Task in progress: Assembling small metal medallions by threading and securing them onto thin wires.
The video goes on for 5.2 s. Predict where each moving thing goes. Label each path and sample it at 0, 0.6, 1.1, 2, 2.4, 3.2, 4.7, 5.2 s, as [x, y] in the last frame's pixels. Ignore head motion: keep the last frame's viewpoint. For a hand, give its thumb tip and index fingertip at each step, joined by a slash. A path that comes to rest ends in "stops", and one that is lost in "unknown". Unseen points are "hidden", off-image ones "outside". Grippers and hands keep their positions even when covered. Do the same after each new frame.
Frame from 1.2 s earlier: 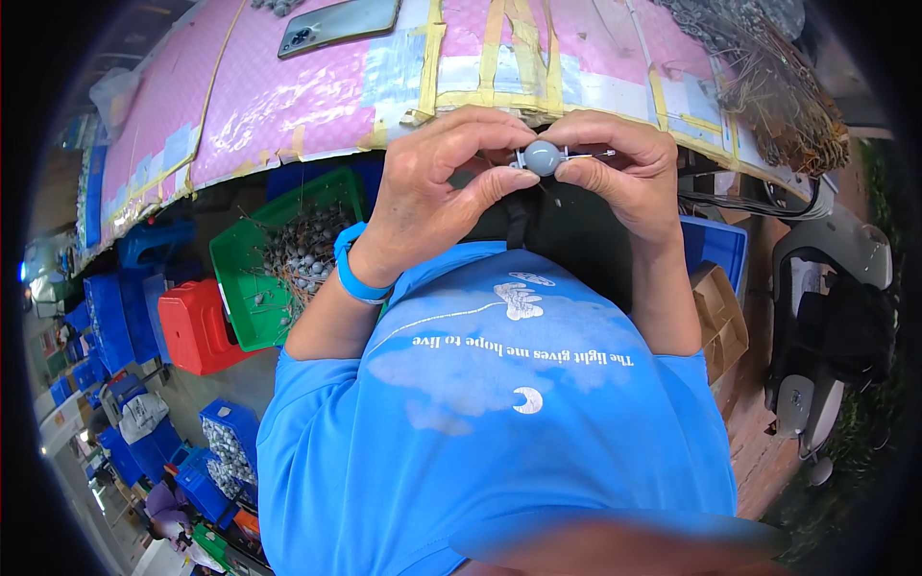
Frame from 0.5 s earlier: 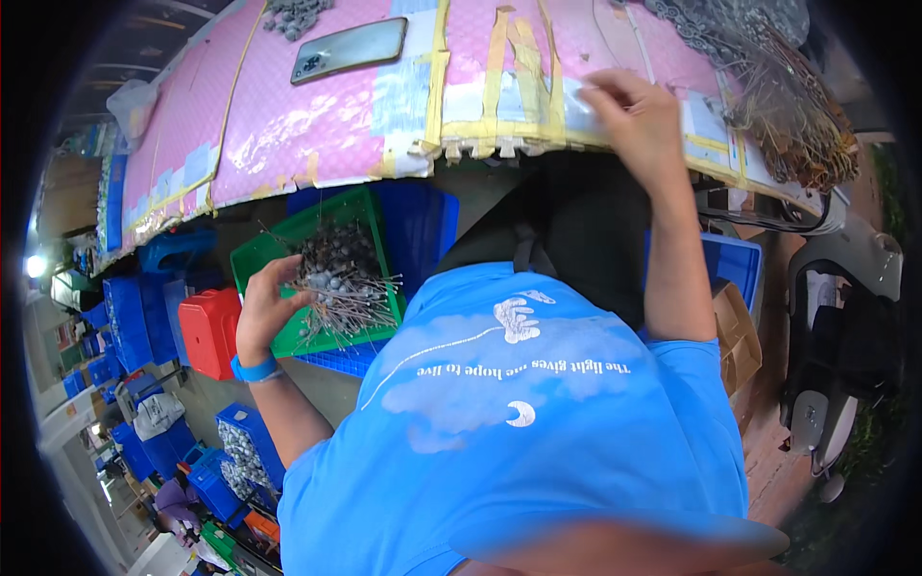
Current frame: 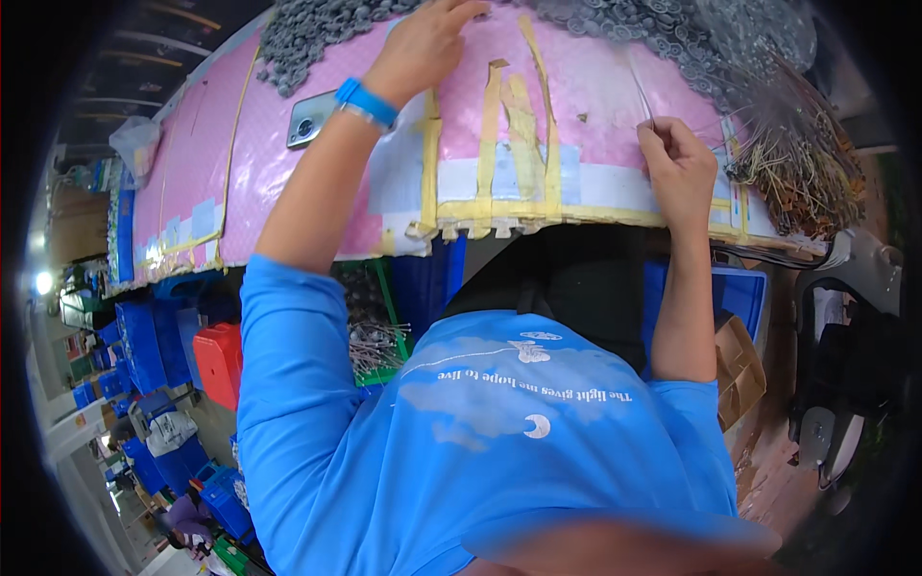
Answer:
gray medallion base: hidden [508, 113] [548, 187] [565, 262] [558, 249] [545, 214] [537, 225] [562, 229]
thin wire: [691, 125] [679, 118] [561, 162] [584, 350] [584, 324] [554, 304] [533, 318] [555, 306]
left hand: [468, 21]/[491, 4] [503, 114]/[519, 101] [546, 201]/[549, 157] [557, 247]/[576, 226] [549, 236]/[562, 224] [545, 237]/[547, 186] [535, 241]/[535, 205] [555, 246]/[560, 192]
right hand: [644, 131]/[643, 134] [651, 149]/[649, 148] [563, 220]/[566, 221] [566, 223]/[542, 205] [581, 200]/[561, 199] [630, 37]/[635, 39] [556, 237]/[552, 217] [578, 223]/[558, 197]

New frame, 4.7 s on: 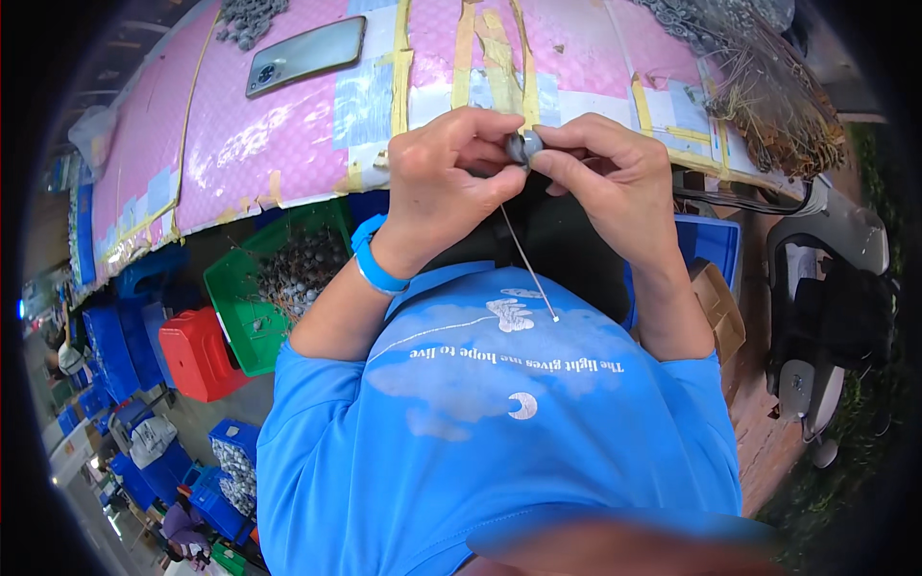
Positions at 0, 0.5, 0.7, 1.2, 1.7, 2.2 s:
gray medallion base: [517, 148] [545, 151] [548, 143] [502, 141] [399, 196] hidden
thin wire: [519, 248] [542, 233] [535, 241] [516, 231] [464, 249] hidden
round gray medallion cap: [532, 145] [547, 146] [549, 137] [505, 138] [401, 193] hidden
left hand: [515, 167]/[514, 127] [538, 169]/[540, 113] [546, 172]/[547, 108] [497, 166]/[483, 138] [396, 216]/[386, 194] [267, 217]/[251, 193]
right hand: [539, 159]/[534, 139] [562, 142]/[538, 119] [569, 134]/[530, 113] [555, 121]/[539, 110] [438, 162]/[431, 156] [645, 79]/[662, 85]

